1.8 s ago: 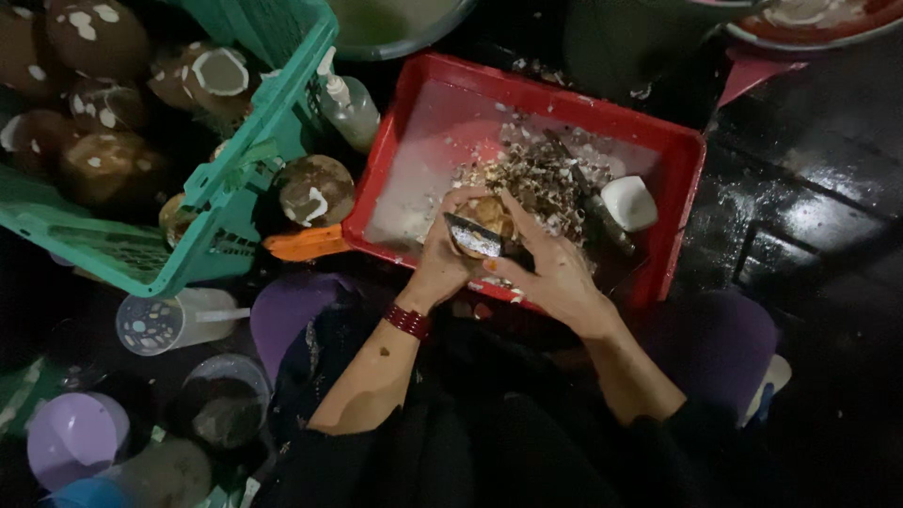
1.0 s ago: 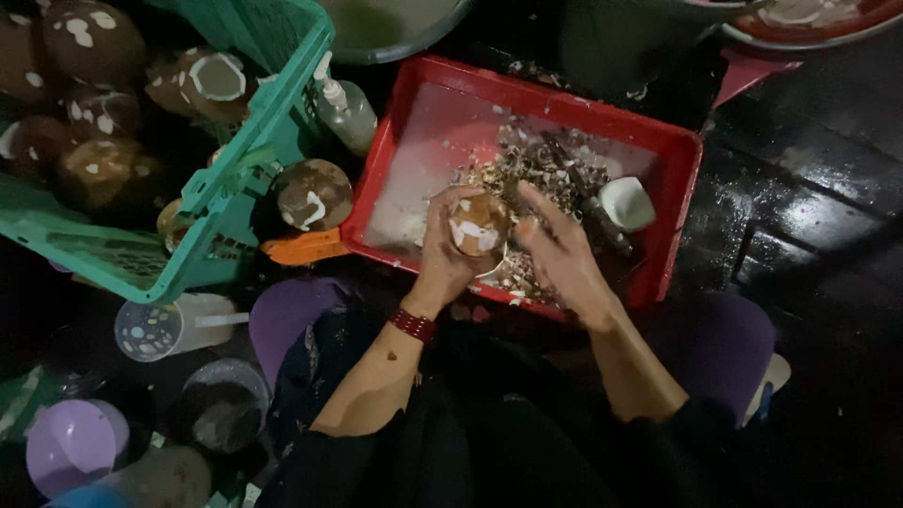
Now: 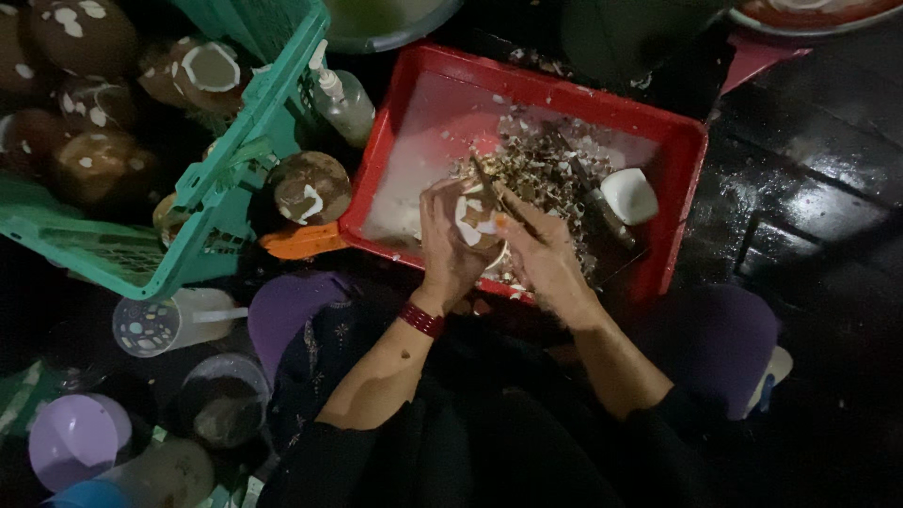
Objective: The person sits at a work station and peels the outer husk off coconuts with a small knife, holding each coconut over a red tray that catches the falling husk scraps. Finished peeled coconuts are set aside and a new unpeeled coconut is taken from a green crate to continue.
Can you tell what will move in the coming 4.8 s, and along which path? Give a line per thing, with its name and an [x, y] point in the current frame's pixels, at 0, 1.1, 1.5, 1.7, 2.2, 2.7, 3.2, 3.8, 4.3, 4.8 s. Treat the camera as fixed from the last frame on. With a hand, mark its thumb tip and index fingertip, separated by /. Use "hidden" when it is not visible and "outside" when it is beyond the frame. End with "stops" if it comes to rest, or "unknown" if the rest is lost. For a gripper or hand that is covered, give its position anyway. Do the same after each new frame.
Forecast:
small partly peeled coconut: [477, 216] [471, 214] [473, 218] [490, 233] [479, 220] [478, 219] [478, 219] [467, 216] stops
broad-bladed knife: [499, 202] [477, 229] [482, 219] [503, 194] [487, 218] [485, 222] [528, 242] [480, 224] [483, 225] [484, 194]
left hand: [501, 238]/[464, 185] [502, 254]/[470, 183] [501, 254]/[473, 186] [517, 273]/[487, 196] [495, 248]/[476, 197] [508, 260]/[475, 190] [512, 261]/[473, 184] [485, 262]/[475, 184] [492, 262]/[474, 184] [492, 235]/[463, 181]
right hand: [502, 218]/[499, 206] [485, 252]/[504, 183] [488, 245]/[505, 187] [504, 217]/[507, 184] [494, 243]/[506, 190] [497, 243]/[509, 188] [527, 214]/[502, 213] [487, 238]/[502, 181] [489, 243]/[503, 183] [488, 216]/[494, 184]

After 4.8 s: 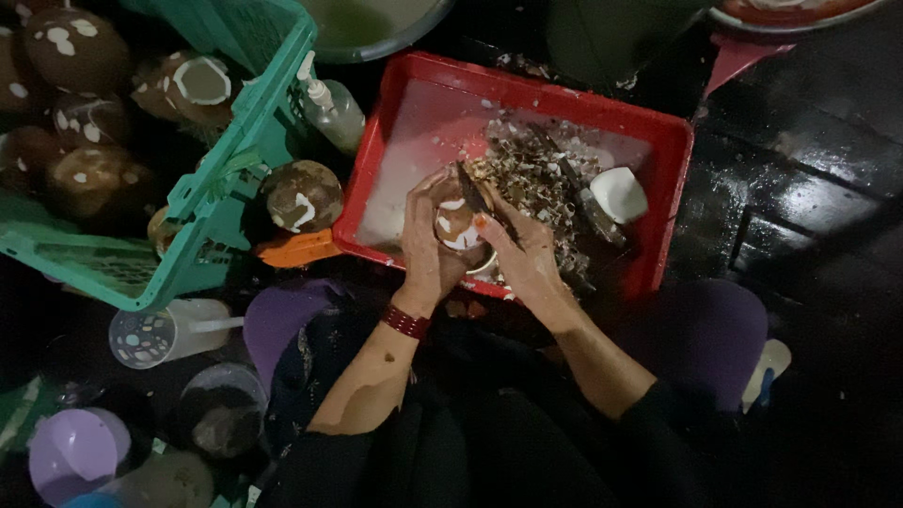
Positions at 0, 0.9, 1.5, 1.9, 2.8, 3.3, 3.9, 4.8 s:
small partly peeled coconut: [460, 217] [459, 211] [460, 216] [486, 228] [462, 220] [468, 223] [476, 232] [468, 223]
broad-bladed knife: [476, 198] [502, 212] [470, 212] [517, 192] [469, 227] [515, 213] [506, 208] [476, 223]
left hand: [485, 237]/[454, 185] [488, 251]/[453, 174] [494, 245]/[443, 190] [519, 260]/[465, 194] [493, 259]/[456, 189] [499, 257]/[462, 191] [503, 261]/[478, 201] [497, 242]/[461, 192]
right hand: [481, 219]/[486, 187] [500, 229]/[499, 182] [479, 237]/[492, 183] [517, 180]/[504, 166] [474, 250]/[489, 184] [505, 210]/[515, 169] [502, 204]/[491, 196] [477, 244]/[494, 195]

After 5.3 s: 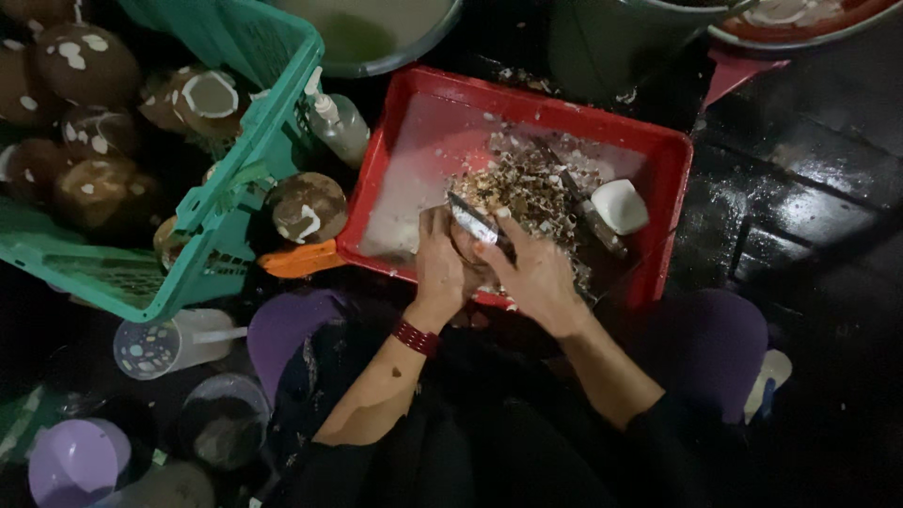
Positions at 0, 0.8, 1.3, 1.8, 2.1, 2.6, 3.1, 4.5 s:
broad-bladed knife: [480, 224] [477, 219] [507, 198] [490, 195] [470, 245] [520, 232] [512, 235] [515, 218]
left hand: [488, 257]/[465, 214] [489, 241]/[454, 203] [510, 262]/[464, 203] [503, 262]/[465, 210] [494, 255]/[454, 207] [514, 274]/[461, 203] [498, 271]/[464, 199] [488, 258]/[452, 191]
right hand: [478, 250]/[500, 211] [483, 248]/[497, 207] [500, 218]/[503, 200] [491, 229]/[495, 213] [476, 266]/[497, 215] [525, 212]/[510, 238] [515, 229]/[497, 217] [518, 212]/[496, 188]

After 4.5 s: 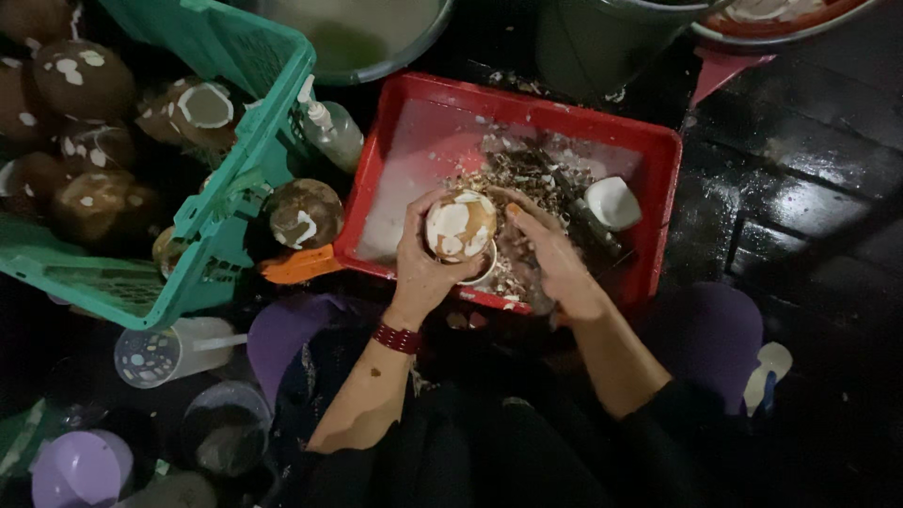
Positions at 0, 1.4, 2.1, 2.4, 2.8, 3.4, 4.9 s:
small partly peeled coconut: [460, 227] [459, 230] [481, 250] [481, 248] [483, 245] [476, 246] [472, 241]
broad-bladed knife: [509, 219] [595, 205] stops
slim metal peeler: hidden [520, 190] [502, 201] [491, 192] [501, 209] [499, 211] [497, 195]
left hand: [484, 259]/[447, 193] [487, 264]/[455, 200] [498, 276]/[481, 226] [501, 271]/[480, 221] [496, 278]/[472, 213] [500, 271]/[474, 217] [493, 275]/[474, 208]
right hand: [512, 212]/[490, 190] [523, 209]/[531, 193] [501, 230]/[504, 218] [493, 228]/[499, 213] [494, 224]/[496, 206] [490, 227]/[488, 218] [509, 227]/[505, 216]

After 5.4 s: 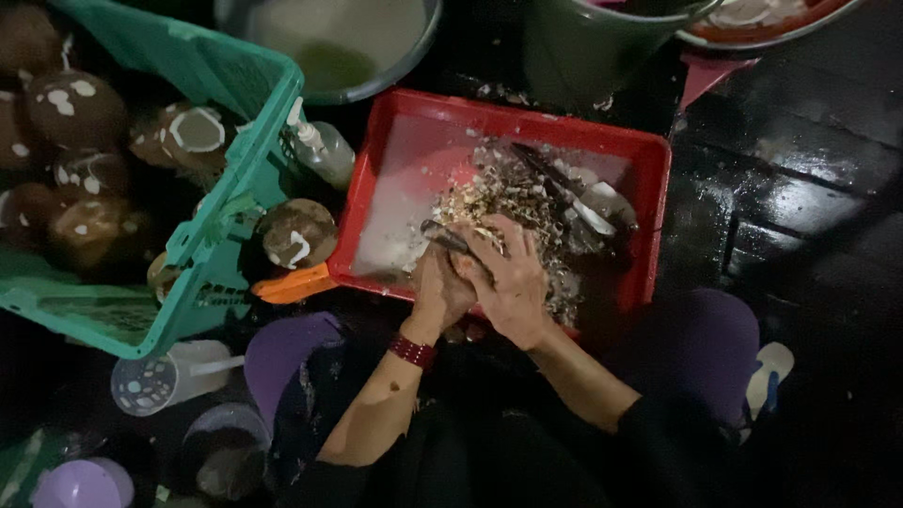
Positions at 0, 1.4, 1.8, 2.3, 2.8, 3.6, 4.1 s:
slim metal peeler: [450, 238] [494, 199] [485, 232] [496, 219] [492, 224] [506, 215] [481, 228]
left hand: [497, 265]/[478, 225] [492, 277]/[457, 211] [488, 278]/[461, 226] [487, 272]/[464, 225] [496, 268]/[468, 229] [498, 278]/[470, 221] [499, 266]/[456, 219]
right hand: [474, 252]/[471, 221] [496, 250]/[485, 225] [481, 239]/[481, 222] [496, 237]/[494, 234] [486, 235]/[485, 224] [510, 216]/[501, 203] [484, 247]/[493, 222]

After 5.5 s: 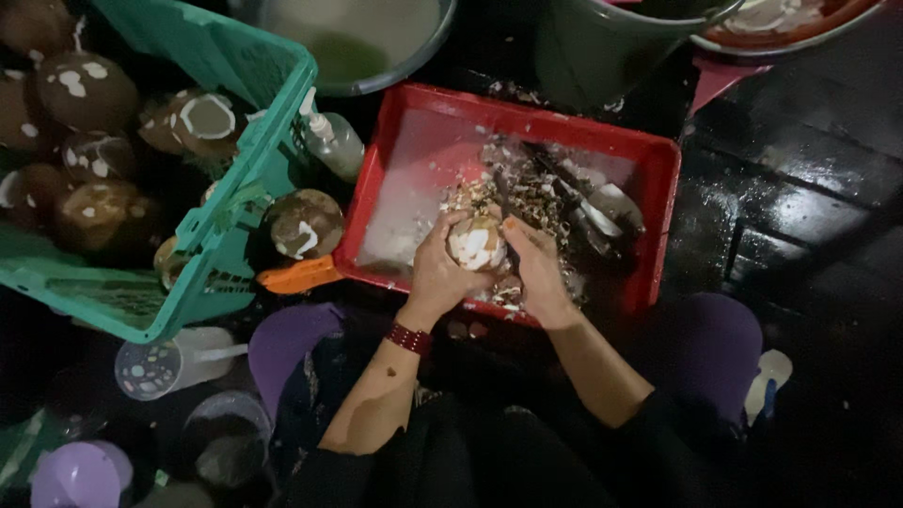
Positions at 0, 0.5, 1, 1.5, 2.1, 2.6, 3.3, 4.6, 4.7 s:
broad-bladed knife: [595, 214] [595, 214] [595, 214] [595, 214] [588, 189] [505, 202] [467, 253] [501, 243] [515, 250]
slim metal peeler: [502, 200] [496, 220] [500, 219] [496, 206] hidden hidden hidden hidden hidden
left hand: [502, 273]/[468, 219] [502, 278]/[477, 225] [496, 283]/[486, 233] [493, 278]/[478, 218] [492, 265]/[459, 208] [490, 271]/[467, 218] [476, 262]/[457, 217] [495, 280]/[468, 221] [489, 284]/[461, 224]
right hand: [509, 230]/[493, 219] [502, 232]/[510, 221] [495, 236]/[488, 230] [508, 245]/[500, 219] [569, 196]/[570, 159] [512, 252]/[518, 204] [472, 276]/[485, 221] [490, 234]/[494, 236] [503, 232]/[499, 224]

